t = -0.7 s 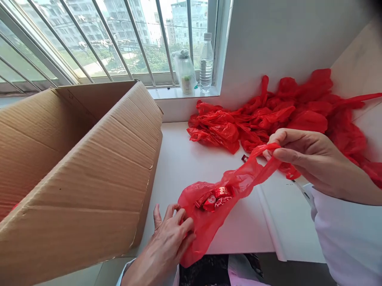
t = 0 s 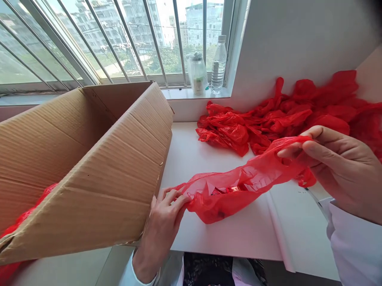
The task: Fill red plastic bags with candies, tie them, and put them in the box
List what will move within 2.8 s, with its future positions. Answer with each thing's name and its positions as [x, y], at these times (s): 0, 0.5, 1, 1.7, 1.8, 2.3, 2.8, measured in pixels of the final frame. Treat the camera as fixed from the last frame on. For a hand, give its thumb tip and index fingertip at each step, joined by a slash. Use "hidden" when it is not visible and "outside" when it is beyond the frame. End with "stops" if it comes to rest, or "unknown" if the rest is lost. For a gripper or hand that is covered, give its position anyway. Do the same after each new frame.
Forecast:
red plastic bag with candies: [230, 191] [217, 193] [228, 201] [205, 205] [204, 204] [214, 208] [213, 202]
left hand: [185, 203]/[190, 205] [153, 175]/[162, 191] [234, 212]/[226, 176] [207, 177]/[217, 185] [216, 201]/[218, 202] [199, 194]/[206, 197] [188, 225]/[189, 232]
right hand: [301, 144]/[299, 145] [308, 123]/[309, 127] [239, 207]/[240, 206] [224, 197]/[223, 203] [227, 216]/[225, 222] [212, 184]/[199, 185] [241, 174]/[235, 177]

